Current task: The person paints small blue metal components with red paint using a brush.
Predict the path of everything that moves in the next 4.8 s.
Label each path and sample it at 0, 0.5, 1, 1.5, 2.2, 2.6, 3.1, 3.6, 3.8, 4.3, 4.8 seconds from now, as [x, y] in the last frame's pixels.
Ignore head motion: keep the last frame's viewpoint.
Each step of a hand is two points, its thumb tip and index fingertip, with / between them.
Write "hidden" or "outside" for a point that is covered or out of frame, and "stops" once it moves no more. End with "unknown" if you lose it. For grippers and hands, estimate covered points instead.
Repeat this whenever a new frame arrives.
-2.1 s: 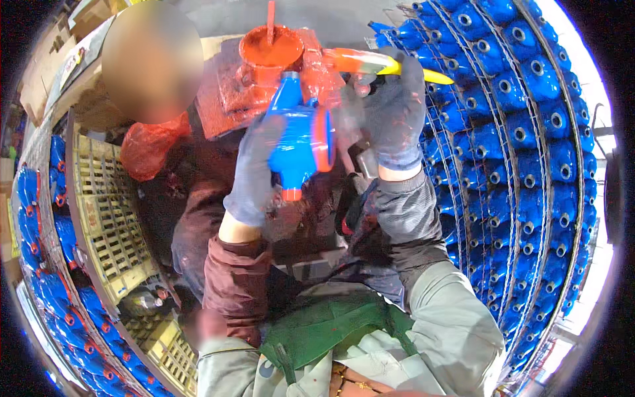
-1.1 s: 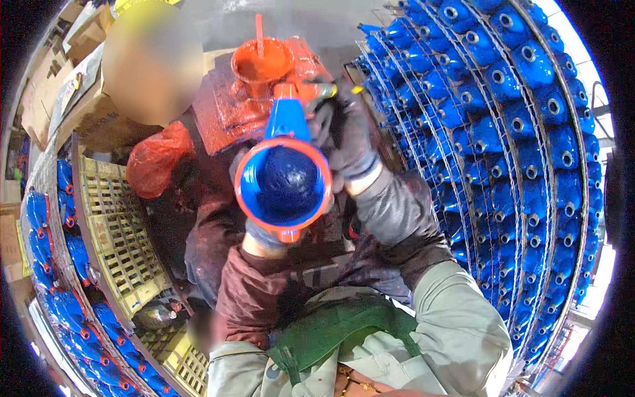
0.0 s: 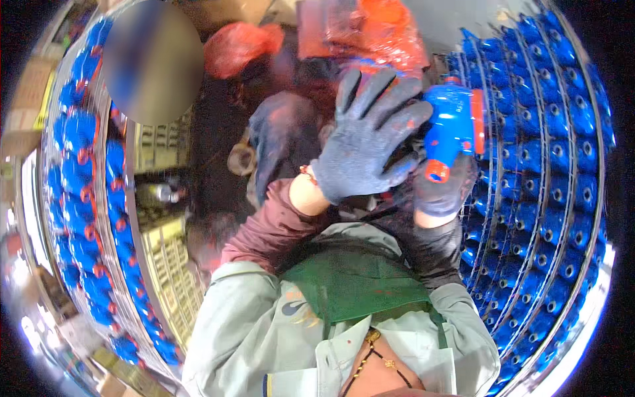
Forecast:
blue metal valve housing: [451, 124] [475, 104] [463, 106] hidden hidden [460, 102] [462, 105] [448, 101] [430, 128] [425, 144] [441, 149]
yellow-handled paintbrush: [444, 84] [441, 86] [429, 93] hidden hidden [493, 111] [495, 115] [481, 113] [390, 119] [389, 138] [410, 138]
paint-stained white rag: hidden [263, 188] [263, 188] [266, 192] [265, 183] [250, 195] [226, 203] [225, 208] [248, 195] [347, 179] [398, 166]
small translucent plastic bottle: [241, 159] [241, 159] [241, 159] [241, 159] [241, 159] [247, 159] [231, 162] [235, 177] [247, 177] hidden hidden
left hand: [409, 151]/[415, 107] [220, 191]/[217, 187] [244, 185]/[248, 186] [254, 187]/[256, 182] [286, 194]/[285, 187] [234, 168]/[229, 161] [199, 179]/[200, 178] [192, 194]/[190, 192] [234, 179]/[227, 173] [360, 199]/[371, 176] [390, 179]/[423, 176]
right hand: [474, 132]/[444, 102] [486, 97]/[470, 76] [446, 101]/[451, 82] unknown

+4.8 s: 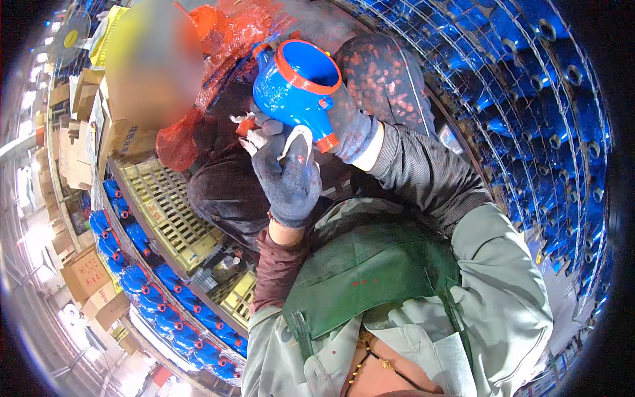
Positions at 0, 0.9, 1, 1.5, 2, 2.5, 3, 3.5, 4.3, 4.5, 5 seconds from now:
blue metal valve housing: [296, 87] [285, 80] [290, 81] [293, 83] [291, 85] [281, 97] [280, 98] [289, 94] [295, 133] [295, 141] [237, 111]
yellow-handled paintbrush: [248, 124] [331, 54] [334, 55] [332, 55] [332, 50] [326, 55] [328, 59] [249, 124] [279, 85] [273, 94] [319, 40]
paint-stained white rag: [278, 146] [303, 158] [310, 157] [328, 190] [256, 186] [300, 198] [319, 167] [321, 201] [235, 241] hidden hidden
left hand: [299, 153]/[299, 133] [298, 150]/[272, 119] [303, 150]/[280, 118] [317, 196]/[316, 167] [223, 205]/[217, 206] [260, 187]/[247, 175] [295, 159]/[280, 139] [292, 194]/[286, 172] [200, 221]/[180, 212] [266, 153]/[263, 127] [261, 121]/[207, 99]
right hand: [309, 71]/[271, 76] [322, 50]/[271, 58] [323, 52]/[269, 61] [294, 66]/[259, 78] [322, 54]/[277, 60] [310, 67]/[285, 56] [314, 62]/[285, 58] [299, 71]/[264, 75] [309, 69]/[260, 86] [301, 88]/[254, 96] [324, 32]/[310, 27]

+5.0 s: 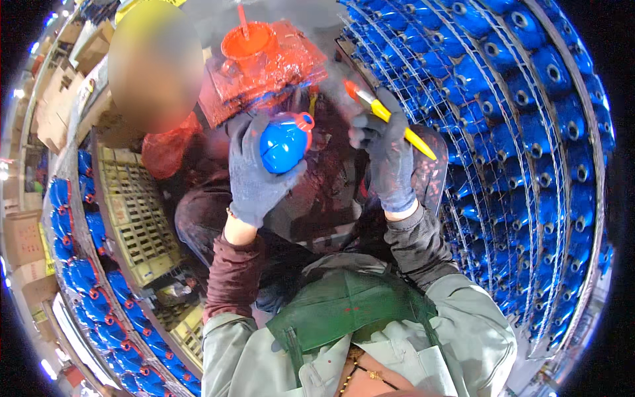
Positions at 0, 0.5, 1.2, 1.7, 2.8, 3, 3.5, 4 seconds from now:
blue metal valve housing: [285, 143] [275, 148] [172, 163] [43, 199] hidden hidden hidden hidden
yellow-handled paintbrush: [385, 115] [354, 152] [375, 127] [344, 128] outside hidden hidden hidden
left hand: [300, 162]/[261, 118] [289, 170]/[261, 132] [138, 183]/[167, 144] [49, 191]/[30, 201] [310, 217]/[321, 181] [300, 185]/[301, 167] [277, 185]/[274, 179] [325, 138]/[321, 123]
right hand: [400, 114]/[375, 99] [365, 145]/[358, 145] [385, 116]/[368, 124] [339, 131]/[331, 116] [461, 29]/[424, 5] unknown

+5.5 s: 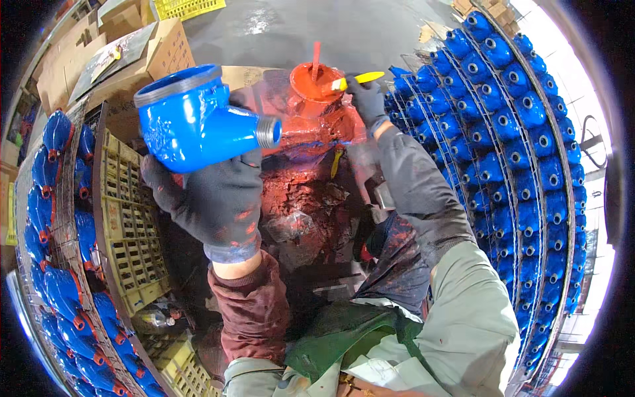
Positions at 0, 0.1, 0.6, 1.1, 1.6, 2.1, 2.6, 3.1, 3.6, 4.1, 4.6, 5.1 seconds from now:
blue metal valve housing: [195, 119] [207, 114] [325, 134] [379, 157] [375, 152] [356, 153] [356, 163] [376, 218] [369, 154] [364, 156] [346, 160] [363, 166]
yellow-handled paintbrush: [347, 82] [363, 84] [407, 93] [474, 153] [473, 156] [467, 152] [437, 126] [424, 126] [436, 115] [433, 124] [385, 112] [419, 109]
left hand: [142, 164]/[186, 103] [149, 162]/[201, 92] [337, 165]/[263, 124] [385, 198]/[366, 136] [391, 195]/[344, 127] [297, 159]/[345, 143] [317, 141]/[380, 147] [343, 186]/[394, 207] [375, 153]/[347, 134] [376, 177]/[351, 128] [315, 141]/[364, 136] [347, 141]/[347, 138]
right hand: [348, 77]/[346, 80] [367, 77]/[363, 83] [428, 92]/[408, 86] [503, 160]/[488, 144] [499, 167]/[483, 145] [494, 159]/[473, 140] [457, 121]/[436, 113] [436, 118]/[423, 104] [437, 110]/[434, 100] [414, 118]/[413, 115] [408, 114]/[386, 105] [433, 103]/[418, 98]

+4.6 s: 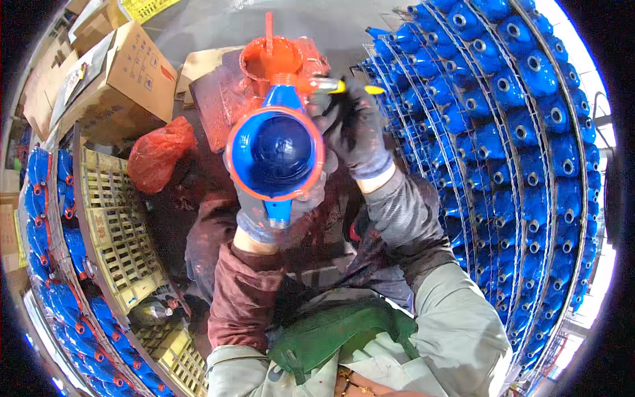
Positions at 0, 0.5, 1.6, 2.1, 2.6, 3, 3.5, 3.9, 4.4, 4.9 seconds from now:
blue metal valve housing: [276, 154] [304, 156] [299, 183] [299, 129] [390, 160] [391, 155] [382, 156] [366, 161] [359, 166] [379, 162]
yellow-handled paintbrush: [332, 86] [372, 77] [292, 102] [378, 145] [338, 148] [442, 154] [436, 153] [420, 155] [414, 154] [433, 156]
paint-stained white rag: hidden hidden hidden hidden [205, 312] [205, 312] [212, 300] outside [285, 363] [249, 331]
small translucent plastic bottle: hidden hidden hidden hidden hidden [221, 323] hidden hidden hidden [226, 282]
left hand: [238, 138]/[296, 122] [274, 132]/[287, 124] [292, 148]/[342, 145] [242, 152]/[295, 109] [263, 256]/[237, 227] [194, 285]/[188, 278] [195, 293]/[191, 289] [204, 296]/[210, 282] [300, 295]/[296, 290] [220, 292]/[205, 287]
right hand: [361, 84]/[333, 77] [390, 67]/[369, 63] [329, 110]/[303, 98] [363, 138]/[363, 122] [441, 186]/[399, 137] [429, 142]/[401, 129] [413, 143]/[389, 133] [397, 144]/[380, 135] [398, 150]/[380, 138] [414, 146]/[396, 136]

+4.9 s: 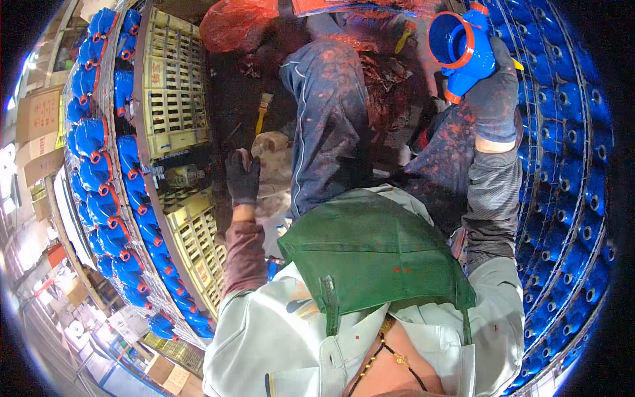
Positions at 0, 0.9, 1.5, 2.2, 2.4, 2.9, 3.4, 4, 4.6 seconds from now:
blue metal valve housing: [462, 50] [456, 43] [422, 78] [412, 128] [411, 127] [415, 131] [416, 146] [428, 137] [417, 137]
yellow-handled paintbrush: [516, 65] [508, 56] [464, 79] [449, 116] [447, 114] [451, 116] [453, 119] [463, 113] [455, 114]
paint-stained white rag: [275, 181] [262, 172] [248, 156] [538, 221] [537, 201] [553, 204] [544, 178] [536, 185] [531, 178]
small translucent plastic bottle: [269, 149] [218, 138] [270, 149] hidden hidden hidden hidden hidden hidden
left hand: [259, 158]/[244, 151] [207, 161]/[207, 161] [260, 150]/[254, 145] [347, 158]/[376, 147] [357, 155]/[382, 144] [350, 155]/[359, 135] [309, 117]/[329, 99] [283, 101]/[272, 90] [356, 132]/[370, 115]
right hand: [499, 46]/[483, 32] [486, 37]/[473, 26] [451, 73]/[443, 56] [410, 143]/[438, 94] [414, 140]/[439, 93] [417, 152]/[437, 99] [433, 168]/[438, 102] [453, 145]/[450, 94] [437, 152]/[439, 94]

